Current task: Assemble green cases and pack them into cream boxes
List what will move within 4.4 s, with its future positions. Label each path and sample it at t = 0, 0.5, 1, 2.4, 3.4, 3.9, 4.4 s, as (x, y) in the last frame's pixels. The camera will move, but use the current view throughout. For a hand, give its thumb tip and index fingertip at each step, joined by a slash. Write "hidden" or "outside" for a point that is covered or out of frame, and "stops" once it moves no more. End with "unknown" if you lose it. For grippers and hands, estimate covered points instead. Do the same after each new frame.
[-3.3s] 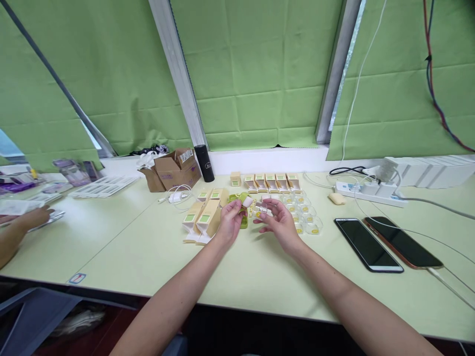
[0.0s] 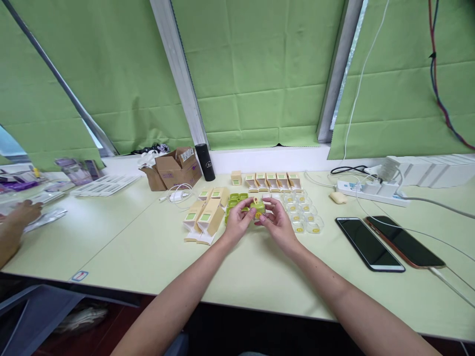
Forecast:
green case lid with white insert: (258, 206) (261, 206) (264, 205) (259, 212) (266, 228) stops
clear plastic case base: (258, 214) (261, 213) (266, 212) (257, 218) (267, 236) stops
left hand: (257, 209)/(257, 199) (261, 213)/(257, 201) (257, 212)/(254, 199) (264, 221)/(262, 205) (269, 243)/(275, 224) (270, 232)/(271, 215) (253, 198)/(253, 196)
right hand: (259, 215)/(263, 201) (262, 212)/(264, 202) (273, 206)/(266, 199) (272, 206)/(276, 194) (276, 204)/(276, 201) stops

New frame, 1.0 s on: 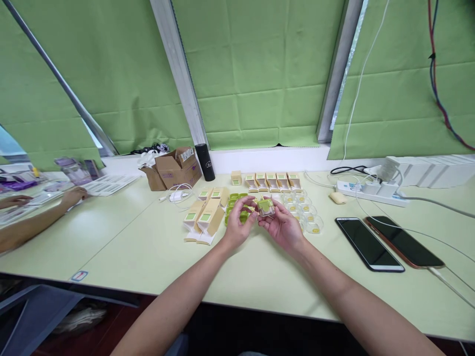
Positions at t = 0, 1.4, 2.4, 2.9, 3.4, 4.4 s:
green case lid with white insert: (264, 205) (259, 212) (266, 229) stops
clear plastic case base: (266, 212) (257, 218) (267, 236) stops
left hand: (257, 212)/(254, 199) (264, 221)/(262, 205) (269, 243)/(275, 224) (270, 232)/(271, 215) (253, 199)/(253, 196) (248, 192)/(253, 182)
right hand: (273, 206)/(266, 199) (272, 206)/(276, 194) (276, 204)/(276, 201) stops

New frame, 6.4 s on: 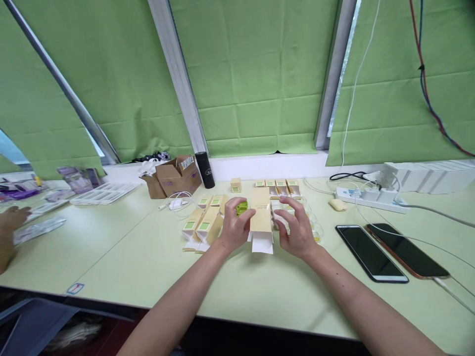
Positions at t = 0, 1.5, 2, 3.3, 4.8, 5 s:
left hand: (252, 217)/(254, 212) (251, 214)/(246, 206) (258, 222)/(254, 205) (261, 221)/(260, 211) (261, 225)/(257, 206) (260, 223)/(256, 207)
right hand: (280, 222)/(273, 213) (276, 223)/(265, 209) (275, 219)/(271, 205) (269, 221)/(268, 210) (274, 221)/(268, 208) (273, 223)/(267, 209)

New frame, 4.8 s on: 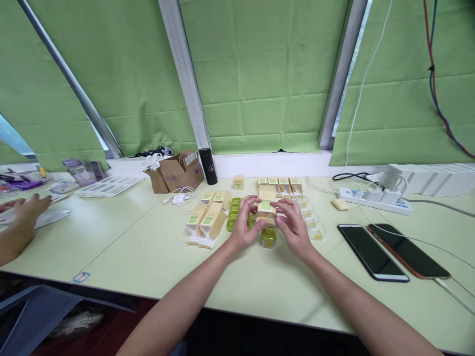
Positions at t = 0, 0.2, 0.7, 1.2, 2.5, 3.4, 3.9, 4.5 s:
cream box with green label: (266, 207) (266, 208) (265, 209) (264, 210) (266, 207) (267, 197) (260, 196) (253, 197)
left hand: (265, 221)/(261, 202) (264, 219)/(260, 203) (263, 219)/(259, 204) (263, 218)/(258, 205) (265, 216)/(260, 206) (260, 212)/(259, 197) (261, 211)/(258, 200) (254, 206)/(249, 196)
right hand: (278, 217)/(272, 205) (277, 219)/(271, 206) (275, 221)/(270, 207) (271, 223)/(269, 208) (273, 218)/(270, 210) (270, 223)/(265, 207) (270, 231)/(256, 215) (270, 230)/(269, 226)

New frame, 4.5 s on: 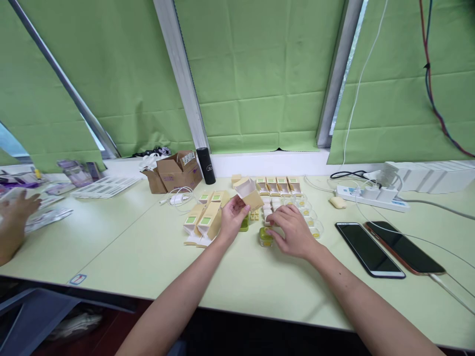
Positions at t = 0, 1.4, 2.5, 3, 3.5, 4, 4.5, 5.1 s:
green case lid with white insert: (266, 233) (280, 229) (280, 229) (280, 229) (277, 202) (274, 206) (266, 216) (264, 225)
clear plastic case base: (266, 242) (280, 237) (280, 238) (280, 238) (275, 210) (272, 214) (265, 224) hidden
cream box with green label: (250, 197) (260, 231) (263, 232) (263, 232) (264, 233) stops
left hand: (252, 206)/(246, 196) (255, 234)/(255, 215) (255, 228)/(256, 206) stops
right hand: (268, 230)/(267, 225) (283, 236)/(282, 229) (283, 237)/(281, 229) (285, 236)/(282, 229) (283, 208)/(279, 196) (279, 212)/(274, 201) (273, 222)/(266, 213) (270, 231)/(266, 227)

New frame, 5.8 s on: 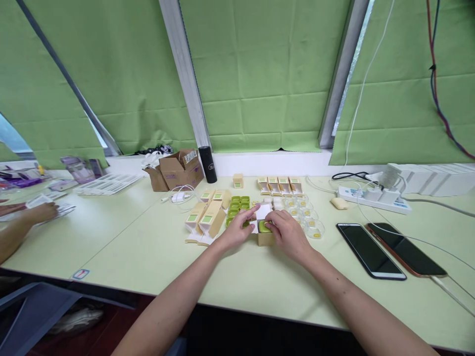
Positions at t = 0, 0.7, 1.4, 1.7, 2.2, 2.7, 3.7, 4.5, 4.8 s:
left hand: (255, 226)/(259, 205) (256, 221)/(259, 205) (262, 222)/(260, 206) (265, 223)/(260, 207) (263, 224)/(259, 208) (263, 223)/(254, 211) (260, 222)/(260, 220) (259, 226)/(260, 226) (259, 230)/(261, 231)
right hand: (270, 222)/(266, 227) (281, 215)/(273, 215) (281, 218)/(277, 211) (279, 219)/(275, 211) (271, 222)/(271, 211) (269, 223)/(272, 210) (273, 221)/(271, 219) (273, 228)/(273, 227) (276, 230)/(273, 232)

